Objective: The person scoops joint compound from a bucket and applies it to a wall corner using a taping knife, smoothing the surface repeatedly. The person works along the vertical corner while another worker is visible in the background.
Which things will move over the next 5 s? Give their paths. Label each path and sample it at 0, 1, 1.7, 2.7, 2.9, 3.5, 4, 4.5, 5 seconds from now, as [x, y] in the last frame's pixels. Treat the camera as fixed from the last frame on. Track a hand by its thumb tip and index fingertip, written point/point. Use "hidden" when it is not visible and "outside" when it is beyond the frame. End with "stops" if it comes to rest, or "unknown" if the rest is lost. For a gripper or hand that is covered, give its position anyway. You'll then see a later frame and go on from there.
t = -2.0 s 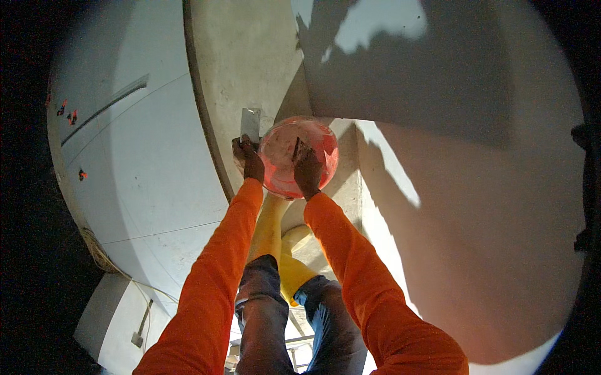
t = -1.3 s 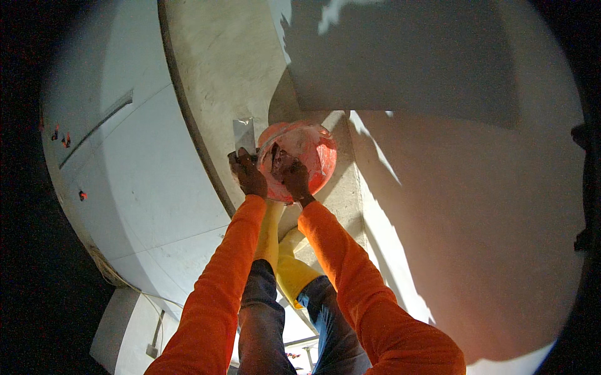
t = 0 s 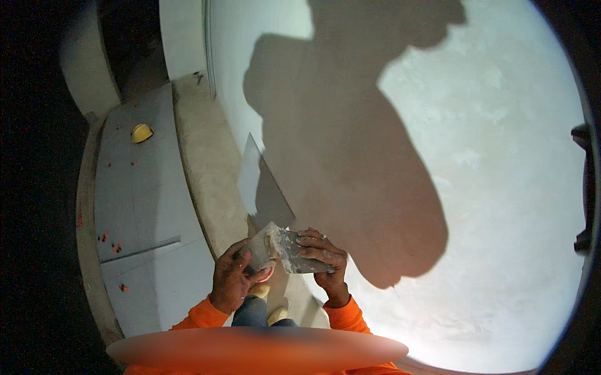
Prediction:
narrow metal putty knife: [261, 249] [300, 272] [323, 317] [315, 307] [316, 305] [318, 299] stops
wide metal taping knife: [302, 252] [314, 345] [335, 361] hidden hidden hidden hidden hidden hidden
left hand: [245, 254]/[253, 242] [271, 286]/[286, 273] [307, 311]/[324, 310] [312, 296]/[321, 305] [312, 292]/[320, 302] [313, 285]/[321, 296] stops
right hand: [303, 258]/[299, 253] [322, 362]/[319, 347] outside/[329, 369] unknown

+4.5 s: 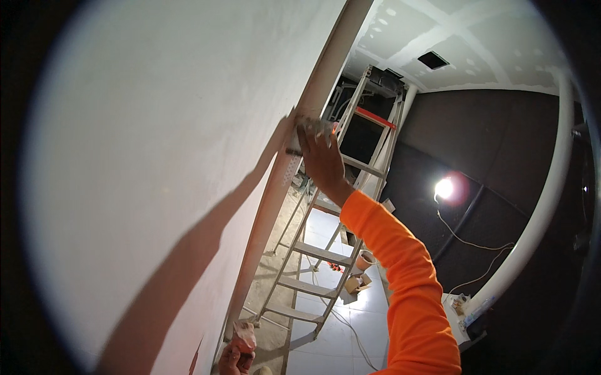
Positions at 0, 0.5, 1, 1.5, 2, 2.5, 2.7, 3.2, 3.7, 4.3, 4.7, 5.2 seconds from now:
narrow metal putty knife: [244, 338] [244, 340] [242, 347] [255, 313] [254, 309] [253, 317] [262, 315] [267, 315] [263, 321] [251, 310] [260, 307] [251, 302]
wide metal taping knife: [313, 137] [308, 130] [283, 201] [289, 294] [301, 301] [276, 326] [284, 321] [300, 286] [286, 308] [295, 314] [293, 315] [324, 153]
left hand: [237, 347]/[239, 338] [236, 346]/[240, 339] [235, 353]/[237, 345] [246, 325]/[248, 314] [250, 322]/[246, 311] [256, 325]/[260, 322] [249, 323]/[254, 318] [262, 328]/[261, 318] [261, 331]/[255, 322] [253, 323]/[247, 314] [268, 318]/[258, 305] [255, 314]/[249, 303]
right hand: [308, 150]/[301, 128] [309, 143]/[304, 125] [286, 211]/[278, 194] [285, 301]/[277, 295] [312, 297]/[304, 296] [287, 324]/[278, 325] [297, 319]/[287, 318] [306, 292]/[301, 282] [289, 307]/[283, 304] [304, 309]/[296, 309] [303, 313]/[296, 313] [333, 176]/[328, 166]

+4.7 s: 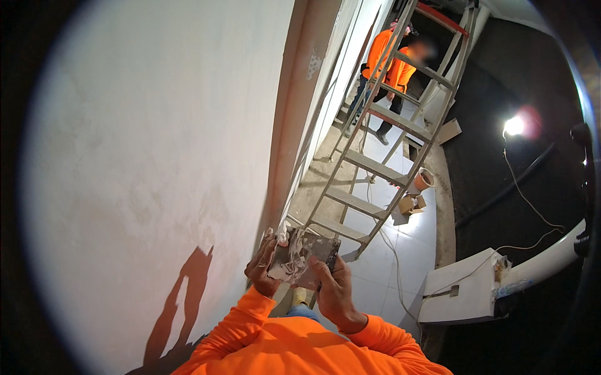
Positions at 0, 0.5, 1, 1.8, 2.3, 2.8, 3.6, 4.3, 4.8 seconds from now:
narrow metal putty knife: [275, 239] [268, 231] [253, 247] [250, 244] [251, 242] [254, 241] [249, 249] [244, 257] [254, 238]
wide metal taping knife: [303, 259] [356, 41] outside outside outside outside outside [297, 104] hidden
left hand: [284, 252]/[272, 237] [269, 247]/[267, 231] [256, 259]/[255, 242] [253, 259]/[251, 241] [250, 257]/[251, 239] [256, 253]/[255, 240] [252, 263]/[252, 249] [245, 274]/[246, 255] [257, 257]/[256, 236]
right hand: [315, 260]/[309, 257] [371, 76]/[363, 60] [337, 13]/outside outside outside outside [338, 8]/outside [310, 108]/[298, 91] unknown

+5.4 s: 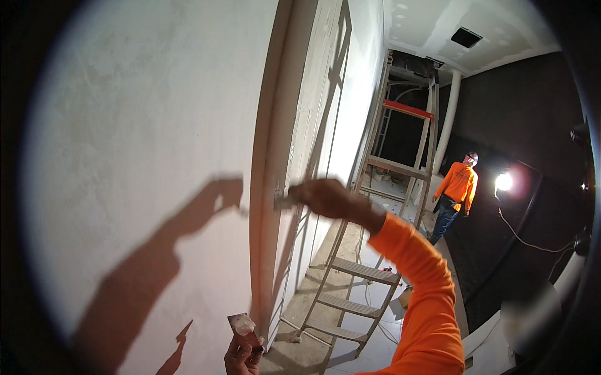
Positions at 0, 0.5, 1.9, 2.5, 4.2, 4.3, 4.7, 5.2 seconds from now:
narrow metal putty knife: [244, 331] [261, 306] [238, 312] [234, 307] [235, 333] stops
wide metal taping knife: [285, 200] [293, 248] [275, 317] [295, 264] [305, 80] [304, 83] [294, 147] [311, 46]
left hand: [249, 345]/[246, 330] [257, 323]/[256, 307] [234, 317]/[233, 311] [231, 317]/[233, 309] [231, 341]/[238, 333] [231, 341]/[238, 334] [229, 346]/[235, 340] [232, 344]/[236, 334]
right hand: [293, 197]/[289, 189] [307, 251]/[299, 240] [286, 310]/[281, 313] [308, 264]/[303, 256] [313, 91]/[298, 76] [312, 96]/[297, 80] [298, 161]/[285, 142] [325, 56]/[304, 40]

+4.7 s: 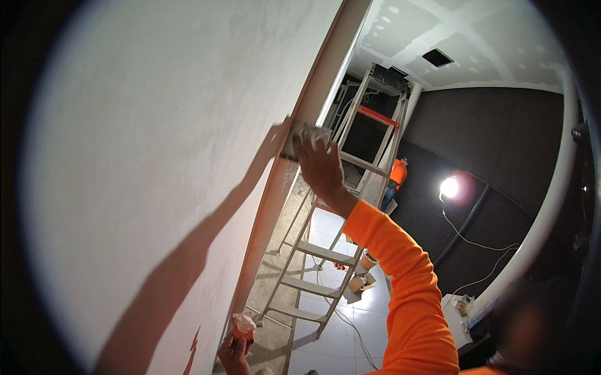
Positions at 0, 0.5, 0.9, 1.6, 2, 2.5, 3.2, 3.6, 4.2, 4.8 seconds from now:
narrow metal putty knife: [243, 329] [245, 326] [241, 329] [237, 343] [236, 345] [244, 328] [256, 308] [268, 279] [257, 278] [258, 298]
wide metal taping knife: [305, 143] [341, 57] [328, 82] [295, 167] [278, 222] [380, 39] [305, 169] [304, 227] [288, 265] [316, 194]
left hand: [242, 337]/[243, 330] [243, 335]/[242, 324] [239, 337]/[240, 328] [239, 351]/[238, 341] [235, 351]/[234, 342] [245, 335]/[243, 325] [259, 315]/[253, 305] [271, 293]/[261, 280] [257, 292]/[252, 279] [261, 307]/[253, 300]
right hand: [306, 156]/[298, 137] [350, 69]/[336, 50] [333, 95]/[322, 77] [292, 181]/[287, 161] [279, 231]/[269, 216] [380, 43]/[382, 39] [310, 170]/[307, 165] [318, 223]/[311, 220] [295, 260]/[286, 260] [321, 205]/[320, 192]

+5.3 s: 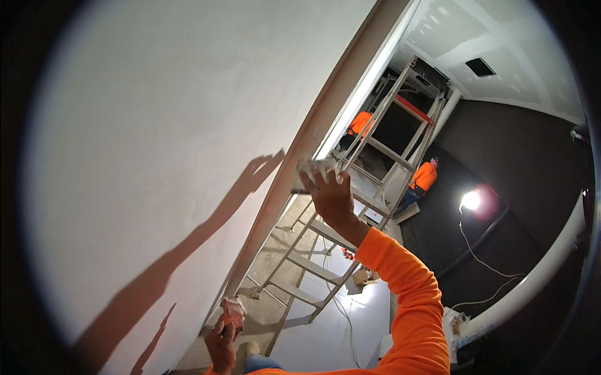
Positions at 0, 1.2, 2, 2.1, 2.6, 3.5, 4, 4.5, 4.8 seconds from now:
narrow metal putty knife: [233, 314] [222, 329] [234, 306] [237, 306] [232, 284] [225, 297] [221, 294] stops
wide metal taping knife: [315, 176] [314, 149] [259, 281] [265, 289] [270, 293] [330, 113] [325, 119] [320, 130] [334, 103]
left hand: [231, 325]/[228, 311] [221, 337]/[222, 328] [226, 317]/[231, 304] [230, 315]/[234, 300] [224, 302]/[226, 284] [220, 309]/[217, 296] stops
right hand: [317, 186]/[305, 170] [313, 162]/[310, 141] [266, 289]/[257, 282] [267, 296]/[257, 288] [282, 292]/[275, 292] [331, 127]/[327, 108] [324, 132]/[320, 112] [319, 139]/[314, 119] [334, 115]/[330, 97]

